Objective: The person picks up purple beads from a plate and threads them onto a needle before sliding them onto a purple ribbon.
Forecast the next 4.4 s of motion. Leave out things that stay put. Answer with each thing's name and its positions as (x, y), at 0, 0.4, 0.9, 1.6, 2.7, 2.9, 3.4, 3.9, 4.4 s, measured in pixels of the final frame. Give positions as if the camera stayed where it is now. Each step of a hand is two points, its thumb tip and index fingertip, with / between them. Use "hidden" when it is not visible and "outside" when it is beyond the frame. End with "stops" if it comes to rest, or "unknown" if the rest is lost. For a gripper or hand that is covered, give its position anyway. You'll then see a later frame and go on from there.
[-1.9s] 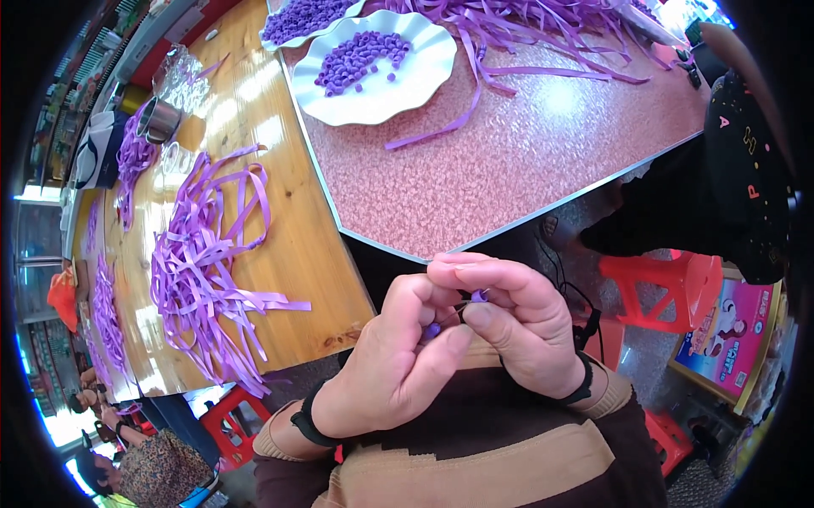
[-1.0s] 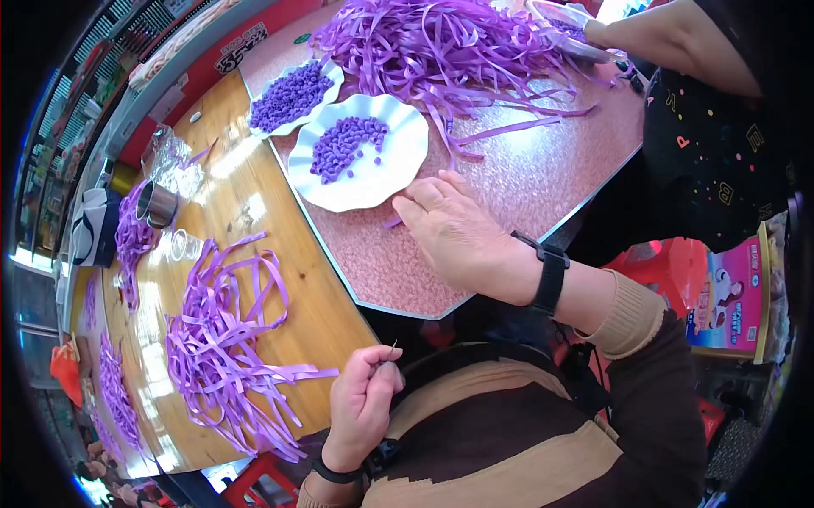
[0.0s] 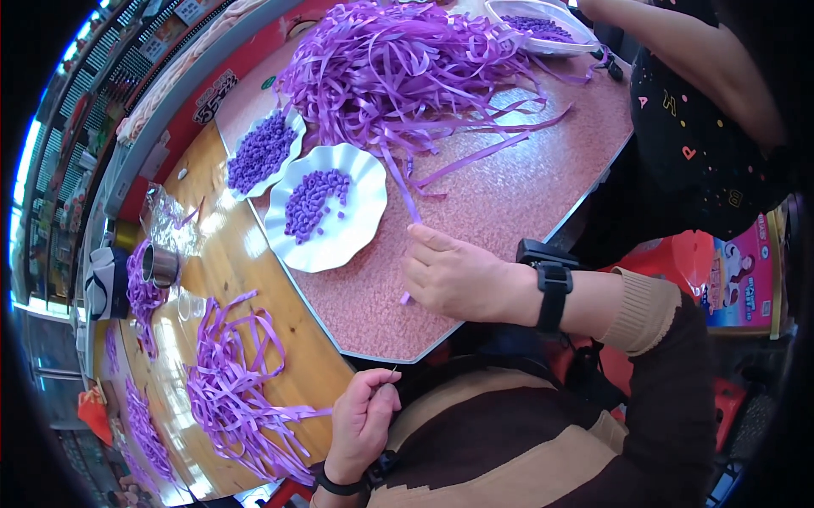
thin metal needle: (394, 370) (382, 360) (419, 364) (428, 381) (428, 385) stops
purple satin ribbon: (402, 185) (407, 213) (399, 255) (406, 269) (405, 279) (405, 279) (405, 283) (407, 285) (401, 289)
left hand: (388, 389)/(394, 376) (373, 378)/(382, 364) (394, 385)/(410, 373) (404, 398)/(419, 388) (407, 401)/(421, 392) (406, 402)/(421, 392) (407, 400)/(421, 391) (404, 401)/(418, 393) (404, 404)/(416, 395)
right hand: (429, 284)/(426, 275) (426, 310)/(430, 308) (431, 343)/(425, 345) (442, 361)/(427, 361) (439, 367)/(428, 374) (440, 359)/(427, 368) (441, 368)/(431, 377) (437, 388)/(431, 382) (439, 382)/(428, 372)

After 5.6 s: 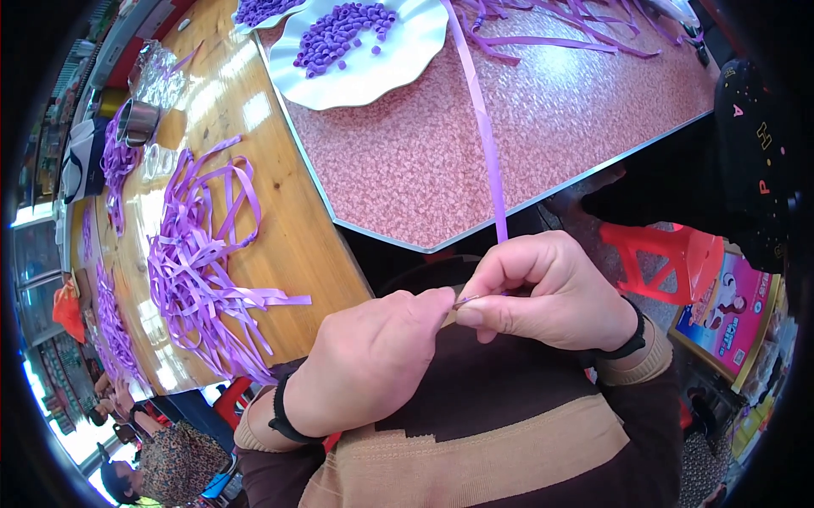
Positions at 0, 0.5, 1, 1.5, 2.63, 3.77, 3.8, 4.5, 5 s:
thin metal needle: (458, 304) (441, 321) (445, 320) (444, 325) (432, 334) (435, 341) (434, 342) (418, 348) (417, 346)
purple satin ribbon: (487, 140) (491, 145) (490, 146) (489, 150) (487, 154) (490, 159) (489, 160) (486, 164) (490, 169)
small purple cylindrical bead: hidden (418, 330) (428, 325) (456, 322) (466, 328) (449, 336) stops
small purple oval bead: hidden (392, 339) (412, 330) (431, 325) (446, 334) (421, 345) stops
left hand: (430, 319)/(446, 296) (407, 348)/(423, 313) (404, 342)/(413, 327) (425, 339)/(409, 335) (416, 348)/(420, 340) (404, 361)/(415, 364) (403, 361)/(414, 364) (398, 360)/(420, 345) (395, 360)/(417, 344)
right hand: (468, 315)/(470, 316) (474, 327)/(475, 320) (471, 329)/(475, 321) (456, 345)/(439, 305) (452, 355)/(441, 328) (451, 359)/(435, 331) (452, 358)/(436, 332) (441, 360)/(427, 323) (440, 353)/(434, 330)

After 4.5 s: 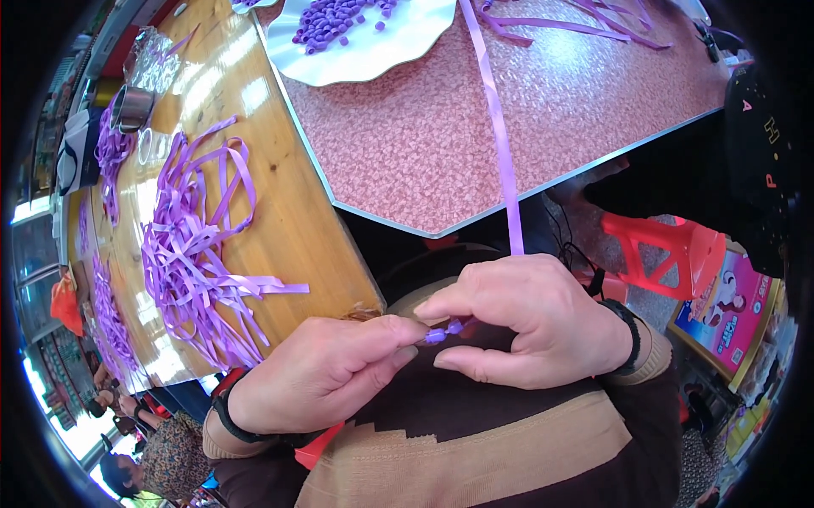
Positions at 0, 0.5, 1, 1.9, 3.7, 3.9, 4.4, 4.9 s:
thin metal needle: (424, 340) (423, 339) (431, 340) (384, 338) (266, 309) (304, 320) (426, 307) (445, 292)
purple satin ribbon: (501, 145) (505, 150) (512, 154) (528, 161) (645, 345) (599, 216) (548, 205) (561, 203)
left hand: (402, 353)/(426, 337) (400, 354)/(423, 336) (415, 351)/(434, 335) (362, 360)/(387, 351) (261, 329)/(273, 318) (287, 335)/(300, 324) (399, 326)/(418, 311) (413, 315)/(433, 302)
right hand: (449, 354)/(435, 315) (449, 347)/(442, 322) (462, 341)/(452, 321) (484, 311)/(487, 286) (769, 329)/(759, 325) (735, 249)/(725, 247) (457, 321)/(445, 278) (481, 280)/(477, 272)

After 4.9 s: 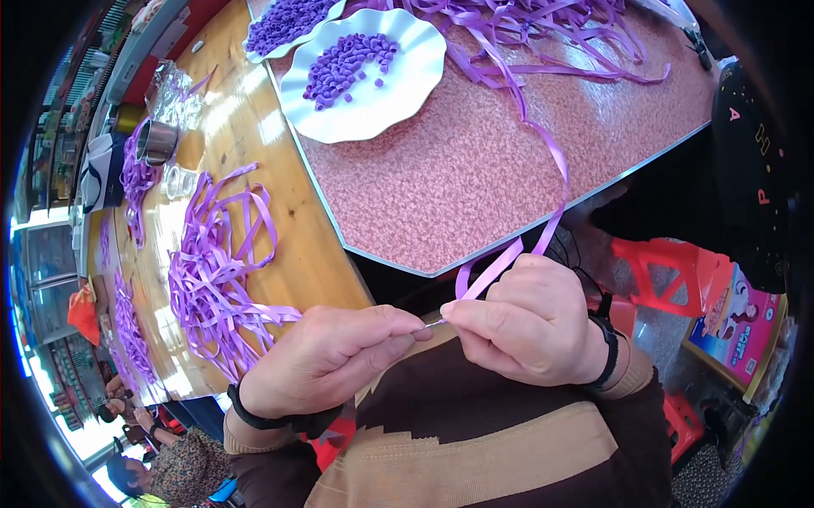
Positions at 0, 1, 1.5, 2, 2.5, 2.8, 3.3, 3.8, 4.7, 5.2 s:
thin metal needle: (434, 324) hidden hidden hidden (431, 320) (402, 327) (443, 305) hidden hidden hidden
purple satin ribbon: (544, 241) (658, 268) (670, 324) (719, 296) (70, 322) (135, 298) hidden hidden hidden hidden
purple satin ribbon: hidden hidden hidden hidden hidden hidden hidden (496, 66) (524, 100) (596, 240)
purple satin ribbon: hidden hidden hidden (522, 95) (513, 92) (508, 90) (501, 88) (530, 45) (553, 56) (602, 42)
left hand: (407, 343)/(424, 332) (526, 103)/(525, 67) (500, 76)/(492, 87) (497, 242)/(494, 195) (425, 349)/(422, 323) (394, 353)/(394, 331) (435, 330)/(439, 302) (514, 122)/(502, 99) (495, 63)/(479, 54) (528, 186)/(506, 194)
right hand: (464, 314)/(454, 308) (733, 395)/(731, 386) (756, 340)/(747, 335) (784, 313)/(757, 283) unknown

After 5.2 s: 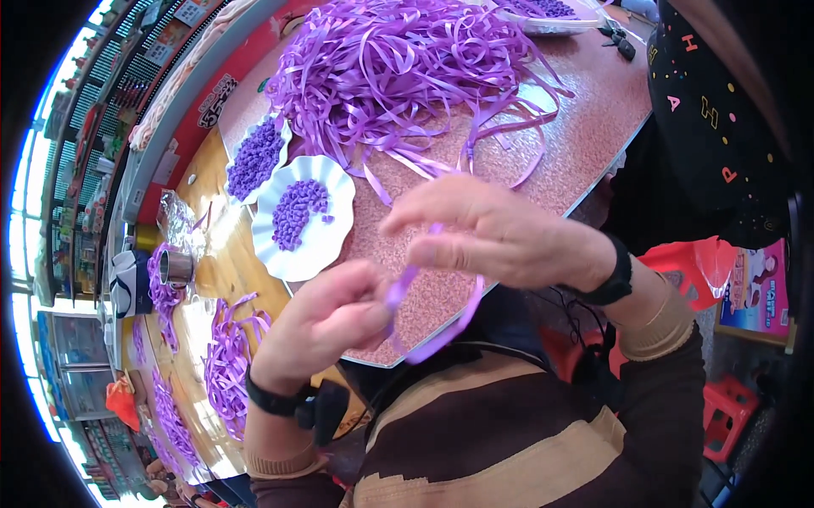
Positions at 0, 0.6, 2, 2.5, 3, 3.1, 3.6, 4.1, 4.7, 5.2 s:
purple satin ribbon: (439, 340) (259, 355) hidden hidden hidden hidden hidden hidden hidden hidden
purple satin ribbon: (426, 165) (413, 183) (456, 237) (503, 233) (495, 247) (487, 261) (444, 226) (451, 233) (464, 208) (469, 204)
left hand: (391, 311)/(383, 317) (136, 432)/(140, 422) (251, 377)/(257, 369) (291, 227)/(284, 227) (284, 231)/(278, 228) (293, 232)/(286, 228) (285, 233)/(282, 234) (295, 237)/(296, 232) (242, 185)/(244, 189) (253, 188)/(254, 187)
right hand: (418, 248)/(396, 225) (458, 218)/(451, 218) (624, 390)/(633, 363) (706, 474)/(704, 453) unknown

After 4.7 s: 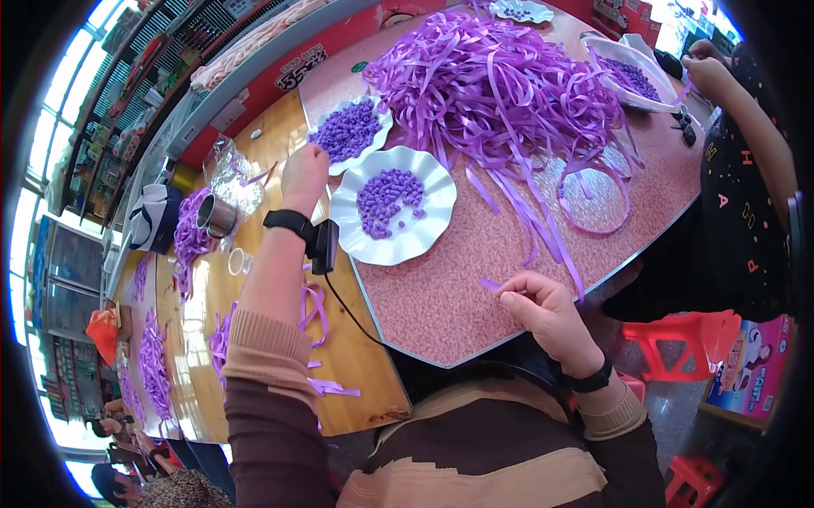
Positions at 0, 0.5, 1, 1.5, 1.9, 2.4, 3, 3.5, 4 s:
thin metal needle: hidden hidden hidden hidden hidden hidden (454, 278) (483, 333) (505, 380)
purple satin ribbon: (557, 239) (557, 237) (561, 240) (559, 237) (557, 237) (560, 249) (591, 270) (579, 278) (565, 282)
small purple beads: hidden hidden hidden hidden hidden hidden (509, 340) (543, 347) (526, 370)
left hand: (325, 155)/(324, 159) (330, 161)/(329, 161) (335, 164)/(333, 162) (335, 158)/(335, 160) (331, 155)/(329, 157) (346, 155)/(344, 153) (507, 332)/(497, 313) (489, 347)/(503, 370) (494, 397)/(491, 390)
right hand: (507, 297)/(500, 297) (507, 297)/(503, 297) (509, 296)/(504, 297) (507, 297)/(504, 295) (505, 294)/(500, 295) (498, 298)/(493, 295) (508, 351)/(511, 325) (550, 348)/(536, 336) (536, 373)/(516, 365)

